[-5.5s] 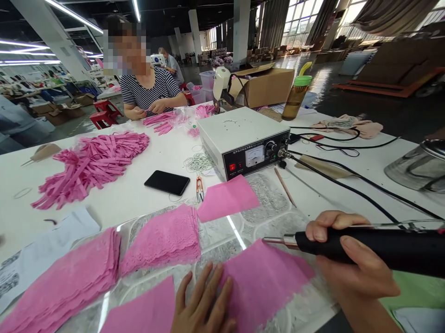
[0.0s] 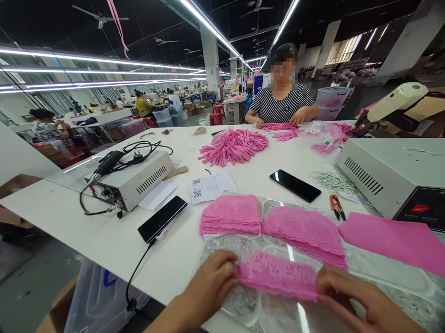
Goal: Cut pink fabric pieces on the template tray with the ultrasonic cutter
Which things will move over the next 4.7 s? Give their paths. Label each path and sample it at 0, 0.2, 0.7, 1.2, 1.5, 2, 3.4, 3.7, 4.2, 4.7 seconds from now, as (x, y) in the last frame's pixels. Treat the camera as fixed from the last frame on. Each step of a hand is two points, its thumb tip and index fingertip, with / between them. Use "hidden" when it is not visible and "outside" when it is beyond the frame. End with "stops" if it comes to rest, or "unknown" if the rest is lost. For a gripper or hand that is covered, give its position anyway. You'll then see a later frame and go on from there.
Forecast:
layered pink lace fabric piece: (278, 275) (260, 229) (232, 209) (297, 223) (300, 223) (307, 222) hidden hidden hidden hidden
layered pink lace fabric piece: (275, 287) (258, 236) (230, 214) (227, 206) (227, 206) (227, 206) hidden hidden hidden hidden
sheer pink lace piece: hidden hidden hidden hidden hidden hidden (288, 229) (287, 229) (315, 209) (401, 302)
left hand: (234, 275)/(235, 282) (223, 213)/(221, 220) (207, 214)/(208, 215) (282, 226)/(278, 223) (282, 222)/(276, 220) (282, 220)/(287, 222) (269, 222)/(268, 228) (276, 219)/(276, 222) (336, 233)/(312, 223) (374, 305)/(369, 312)
right hand: (317, 289)/(323, 308) (285, 214)/(292, 225) (255, 216)/(256, 215) (311, 234)/(315, 239) (308, 229)/(312, 231) (329, 232)/(322, 236) (280, 226)/(286, 231) (274, 221)/(284, 227) (331, 197)/(330, 204) outside

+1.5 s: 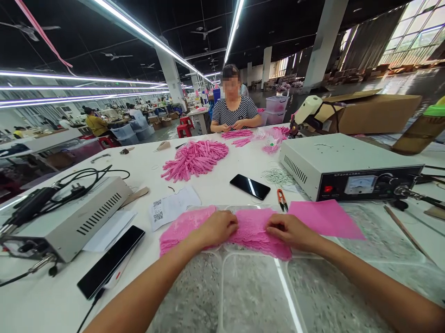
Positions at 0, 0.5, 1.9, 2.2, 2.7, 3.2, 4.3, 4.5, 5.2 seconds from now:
sheer pink lace piece: hidden hidden (249, 233) (246, 234) (263, 210) (333, 274) (344, 299) stops
left hand: (240, 229)/(236, 228) (240, 227)/(244, 227) (229, 231)/(230, 237) (234, 227)/(235, 230) (279, 228)/(262, 223) (310, 286)/(308, 293) (303, 226)/(299, 217) (301, 225)/(299, 216) (303, 219)/(299, 212)
right hand: (261, 229)/(266, 230) (273, 229)/(271, 234) (239, 233)/(245, 236) (231, 230)/(241, 233) (263, 200)/(268, 204) (382, 271)/(373, 257) (323, 227)/(323, 222) (317, 226)/(317, 221) (317, 224)/(317, 220)

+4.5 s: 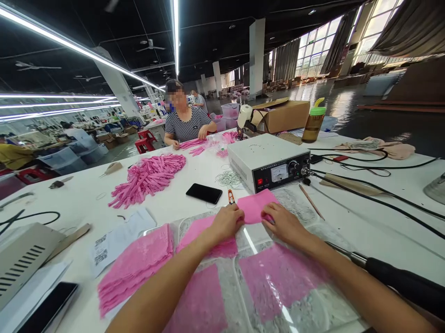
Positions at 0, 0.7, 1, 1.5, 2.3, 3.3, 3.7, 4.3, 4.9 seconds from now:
plain pink fabric piece: (256, 204) (256, 205) (256, 204) (256, 205) (257, 205) (256, 204) (254, 205) (251, 209) (254, 232)
left hand: (247, 222)/(245, 213) (247, 216)/(245, 210) (249, 218)/(246, 210) (249, 215)/(247, 210) (248, 215)/(246, 211) (249, 210)/(247, 205) unknown
right hand: (259, 219)/(260, 213) (258, 217)/(259, 213) (258, 215)/(259, 212) (259, 216)/(260, 213) (259, 215)/(259, 212) (260, 213)/(260, 209) (267, 208)/(268, 204) (264, 205)/(265, 201) (256, 232)/(261, 239)

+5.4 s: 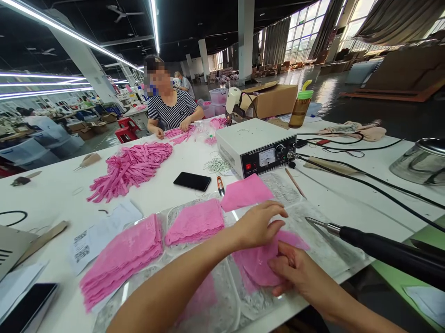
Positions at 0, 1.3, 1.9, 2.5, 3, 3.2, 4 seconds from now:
plain pink fabric piece: (270, 257) (268, 243) (263, 223) (263, 253) stops
plain pink fabric piece: (245, 192) (245, 192) (245, 192) (245, 192) (236, 197) (235, 197) (153, 298)
left hand: (278, 226)/(286, 225) (257, 263)/(267, 256) (238, 223)/(255, 222) (232, 211)/(236, 206) (234, 211)/(233, 195) (239, 207)/(238, 197) (136, 320)/(158, 307)
right hand: (263, 262)/(271, 264) (282, 278)/(264, 266) (285, 220)/(270, 219) (253, 210)/(247, 203) (238, 197)/(241, 197) (238, 198)/(239, 202) (203, 290)/(187, 299)

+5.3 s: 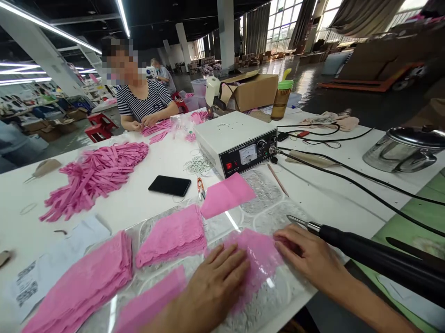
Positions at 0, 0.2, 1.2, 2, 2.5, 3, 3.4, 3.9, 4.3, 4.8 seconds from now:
plain pink fabric piece: (250, 257) (250, 254) (257, 257) (259, 259) (254, 254) (254, 250) (257, 252) (266, 248) (266, 243) (263, 239)
left hand: (243, 281)/(252, 261) (239, 286)/(248, 264) (240, 307)/(247, 270) (245, 301)/(234, 286) (234, 280)/(233, 278) (225, 272)/(231, 279) (237, 278)/(246, 272) (260, 270)/(276, 259) (276, 269)/(289, 255) (274, 267)/(288, 257)
right hand: (284, 242)/(277, 242) (278, 237)/(277, 243) (292, 247)/(297, 258) unknown

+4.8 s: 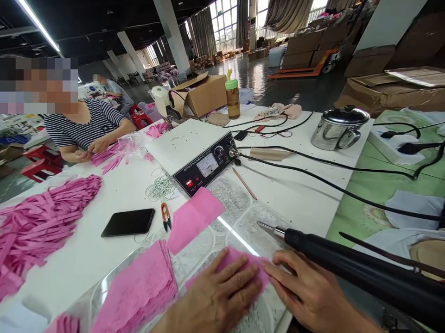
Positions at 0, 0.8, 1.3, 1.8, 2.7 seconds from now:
right hand: (280, 273)/(265, 266) (272, 260)/(264, 265) (286, 271)/(273, 273) unknown

